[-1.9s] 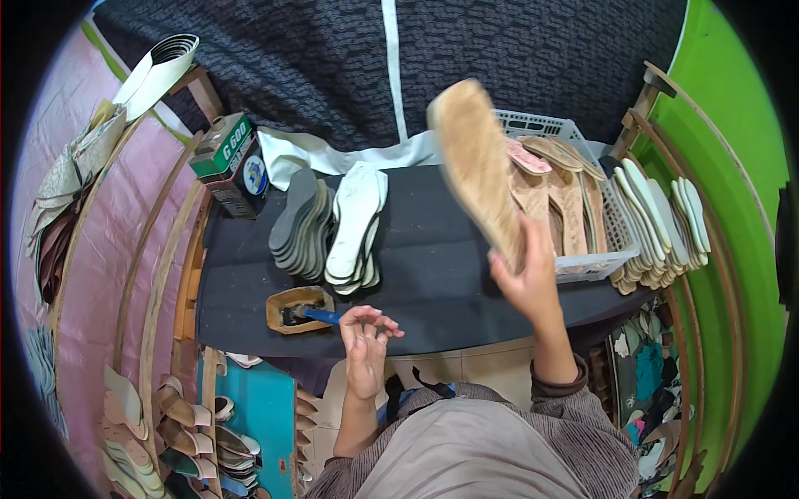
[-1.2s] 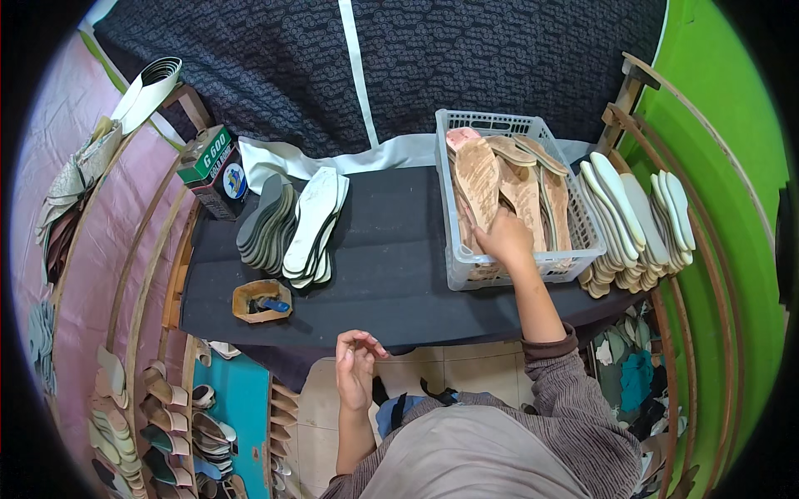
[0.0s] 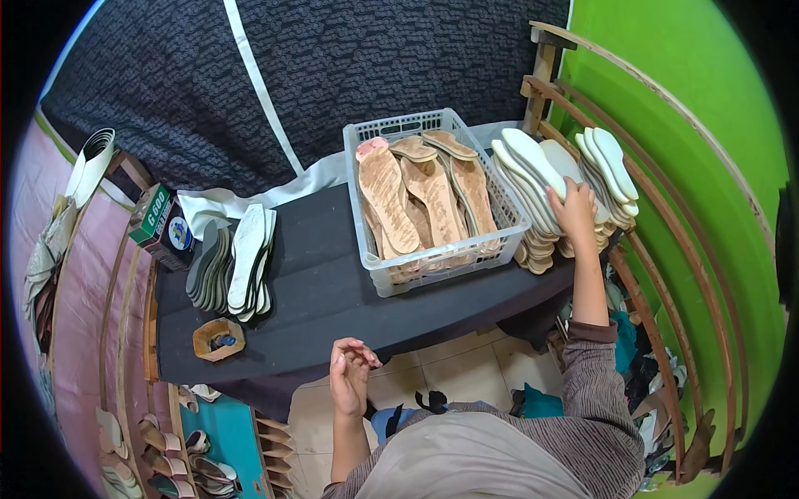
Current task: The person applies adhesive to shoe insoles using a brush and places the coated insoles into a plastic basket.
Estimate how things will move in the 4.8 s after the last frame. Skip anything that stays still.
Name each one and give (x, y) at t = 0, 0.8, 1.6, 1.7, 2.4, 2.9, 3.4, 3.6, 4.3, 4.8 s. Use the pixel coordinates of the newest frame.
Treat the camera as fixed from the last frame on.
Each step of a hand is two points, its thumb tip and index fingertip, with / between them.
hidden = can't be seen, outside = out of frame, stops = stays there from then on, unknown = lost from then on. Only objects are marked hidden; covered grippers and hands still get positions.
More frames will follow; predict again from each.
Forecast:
tan insole with white backing: (536, 163) (265, 339) (205, 385) (199, 380) (193, 353) (195, 348) (197, 352) (196, 351) (190, 357) (184, 360)
blue-handled glue brush: (222, 341) (222, 341) (218, 343) (218, 343) (163, 330) (153, 338) (158, 325) (163, 361) (163, 339) (169, 367)
left hand: (340, 355)/(358, 346) (275, 365)/(275, 340) (201, 398)/(213, 377) (194, 393)/(208, 372) (185, 367)/(199, 352) (182, 363)/(194, 348) (186, 364)/(198, 349) (184, 368)/(194, 353) (180, 372)/(199, 354) (174, 376)/(193, 355)
right hand: (549, 191)/(567, 181) (331, 371)/(325, 352) (248, 356)/(234, 332) (241, 351)/(231, 335) (196, 356)/(183, 345) (188, 359)/(170, 357) (192, 355)/(178, 350) (200, 371)/(186, 369) (199, 367)/(187, 362) (207, 381)/(195, 377)

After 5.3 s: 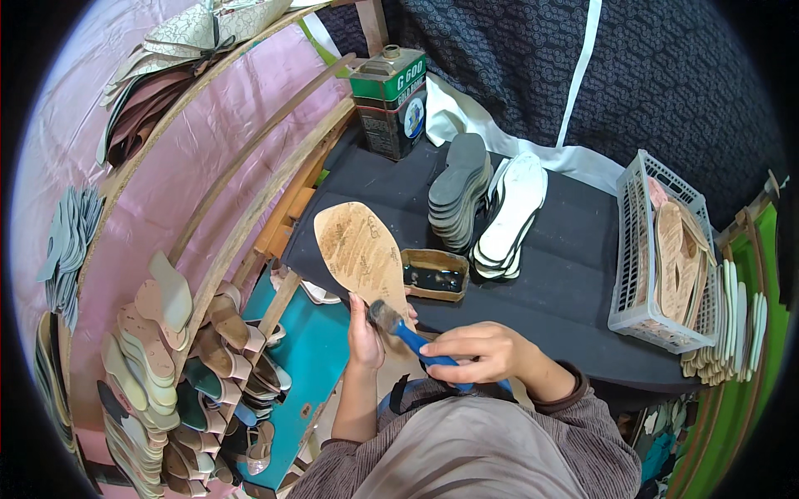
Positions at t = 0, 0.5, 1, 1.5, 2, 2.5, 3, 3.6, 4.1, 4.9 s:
tan insole with white backing: (368, 272) (352, 264) (338, 254) (335, 248) (360, 247) (378, 256) (392, 263) (384, 267) (371, 270) (534, 278)
blue-handled glue brush: (416, 343) (424, 333) (428, 329) (446, 325) (445, 321) (427, 329) (463, 276) (463, 302) (434, 281) (442, 285)
left hand: (349, 294)/(391, 279) (336, 287)/(374, 267) (324, 276)/(359, 252) (317, 270)/(355, 244) (339, 266)/(373, 245) (354, 278)/(394, 258) (370, 282)/(409, 265) (361, 283)/(398, 270) (351, 288)/(391, 274) (524, 321)/(514, 276)
right hand: (451, 363)/(441, 360) (451, 367)/(441, 364) (452, 366)/(443, 361) (470, 359)/(458, 356) (471, 353)/(460, 343) (464, 351)/(455, 347) (475, 332)/(471, 315) (491, 338)/(489, 318) (456, 306)/(444, 292) (552, 353)/(581, 305)

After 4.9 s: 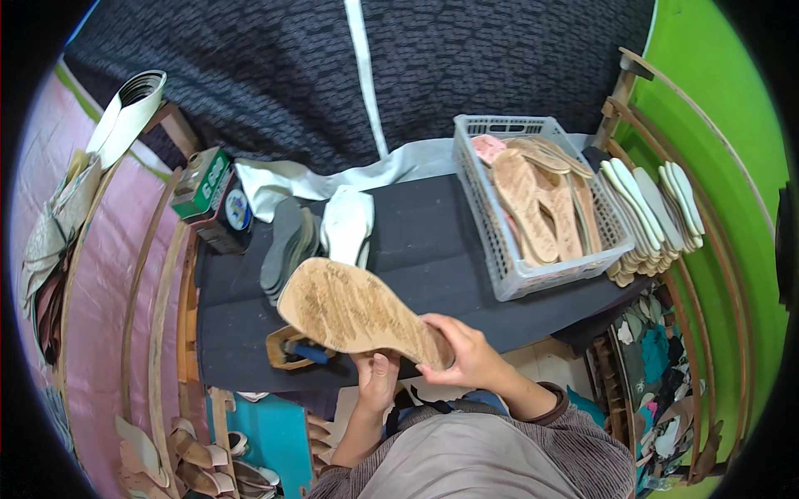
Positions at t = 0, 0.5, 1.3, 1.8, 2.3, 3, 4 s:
tan insole with white backing: (362, 317) (580, 143) (549, 152) stops
tan insole with white backing: (638, 200) (638, 200) (638, 200) (635, 189) (633, 192) (620, 177) (296, 400)
left hand: (376, 356)/(351, 321) (477, 317)/(481, 303) (500, 308)/(505, 296) (515, 301)/(521, 294) (522, 306)/(528, 300) (503, 334)/(507, 326) (290, 408)/(297, 389)
right hand: (423, 369)/(426, 314) (598, 183)/(611, 166) (559, 162)/(572, 152) (637, 213)/(646, 204) (637, 218)/(645, 211) (639, 224)/(631, 215) (362, 383)/(350, 371)

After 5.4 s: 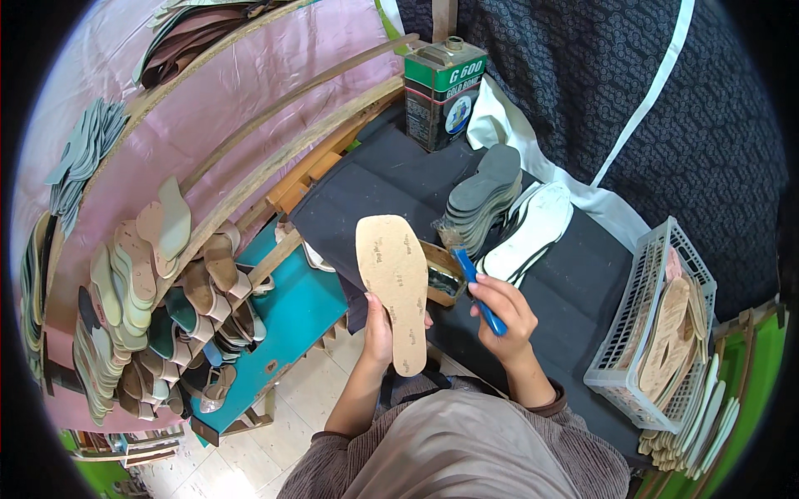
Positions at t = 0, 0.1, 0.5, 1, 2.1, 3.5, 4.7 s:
tan insole with white backing: (396, 287) (403, 289) (411, 291) (413, 294) (398, 293) (356, 266) (316, 285)
blue-handled glue brush: (472, 277) (459, 281) (448, 271) (428, 305) (443, 310) (435, 372) (418, 387)
left hand: (360, 293)/(417, 288) (367, 293)/(422, 289) (379, 294)/(423, 283) (377, 297)/(411, 282) (358, 297)/(410, 283) (316, 287)/(361, 248) (282, 304)/(322, 261)
right hand: (473, 300)/(471, 284) (466, 309)/(467, 293) (450, 311)/(446, 293) (439, 340)/(433, 329) (454, 338)/(450, 329) (458, 389)/(448, 382) (440, 392)/(425, 391)

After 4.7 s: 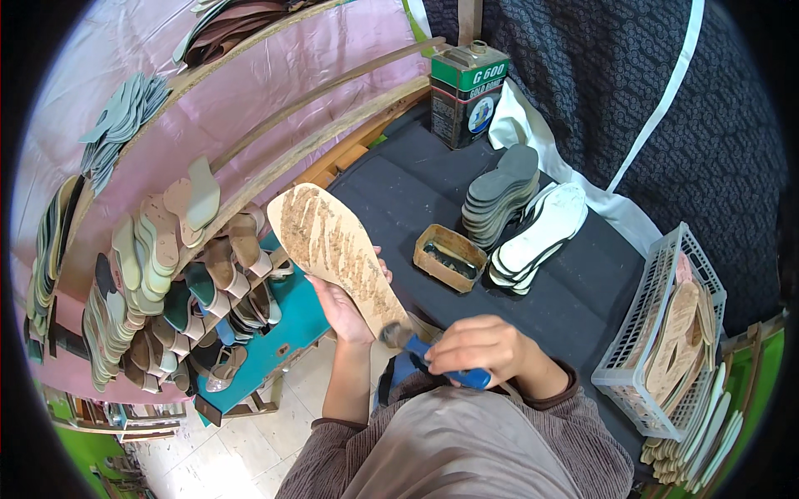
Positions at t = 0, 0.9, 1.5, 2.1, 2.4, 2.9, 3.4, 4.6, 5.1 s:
tan insole with white backing: (340, 258) (389, 266) (399, 256) (506, 307) (647, 365) (729, 320) (702, 304) (702, 312) (702, 312)
tan insole with white backing: (715, 424) (715, 424) (715, 424) (715, 424) (715, 424) (715, 424) (715, 424) (714, 414) (691, 361)
blue-handled glue brush: (431, 356) (461, 260) (467, 266) hidden hidden hidden hidden hidden hidden
left hand: (305, 274)/(347, 237) (348, 272)/(401, 247) (359, 264)/(412, 242) (475, 338)/(498, 288) (511, 370)/(524, 374) (561, 371)/(570, 372) (562, 386)/(568, 384) (609, 403)/(608, 403) (596, 408)/(598, 384)
right hand: (451, 365)/(437, 361) (472, 278)/(464, 263) (473, 311)/(498, 269) (483, 382)/(533, 357) (600, 416)/(632, 415) (710, 345)/(725, 343) (686, 319)/(695, 317) (692, 436)/(702, 438) (667, 429)/(664, 412)

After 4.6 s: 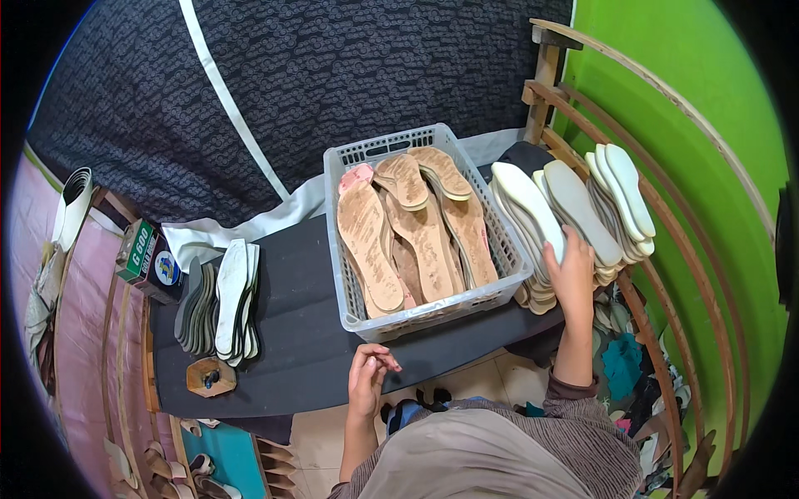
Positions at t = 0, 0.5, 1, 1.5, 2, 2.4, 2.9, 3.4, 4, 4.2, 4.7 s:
tan insole with white backing: (532, 210) (335, 274) (225, 396) (172, 394) (168, 382) (169, 381) (170, 384) (170, 383) (163, 377) (152, 376) (140, 370)
blue-handled glue brush: hidden hidden hidden (215, 383) (203, 382) (161, 369) (159, 378) (163, 388) (165, 405) (170, 414) (166, 408)
left hand: (371, 357)/(382, 352) (338, 384)/(341, 358) (241, 413)/(245, 396) (179, 410)/(179, 398) (169, 404)/(176, 386) (172, 401)/(178, 384) (173, 401)/(178, 384) (174, 403)/(179, 384) (168, 402)/(172, 383) (160, 400)/(167, 379) (149, 394)/(152, 372)
right hand: (550, 245)/(568, 228) (431, 325)/(423, 309) (296, 389)/(290, 380) (231, 395)/(218, 379) (221, 383)/(206, 380) (180, 392)/(163, 384) (175, 396)/(168, 396) (179, 406)/(174, 406) (181, 408)/(174, 413) (186, 417)/(178, 421) (180, 412)/(177, 418)

